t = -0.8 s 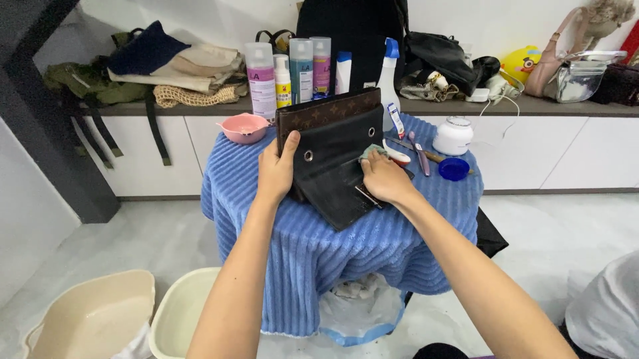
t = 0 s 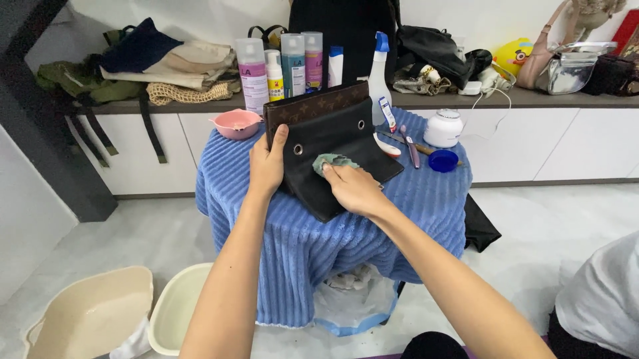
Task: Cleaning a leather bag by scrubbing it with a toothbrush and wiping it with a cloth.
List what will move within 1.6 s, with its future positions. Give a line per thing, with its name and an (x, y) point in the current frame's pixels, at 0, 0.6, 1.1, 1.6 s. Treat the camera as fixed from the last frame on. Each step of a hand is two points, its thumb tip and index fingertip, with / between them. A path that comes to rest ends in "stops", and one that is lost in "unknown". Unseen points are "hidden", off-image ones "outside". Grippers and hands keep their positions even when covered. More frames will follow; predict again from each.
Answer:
green cleaning cloth: (332, 163) (391, 136) (385, 157) (381, 157)
right hand: (328, 165)/(328, 173) (415, 105)/(398, 119) (391, 158)/(384, 148) (382, 166)/(383, 157)

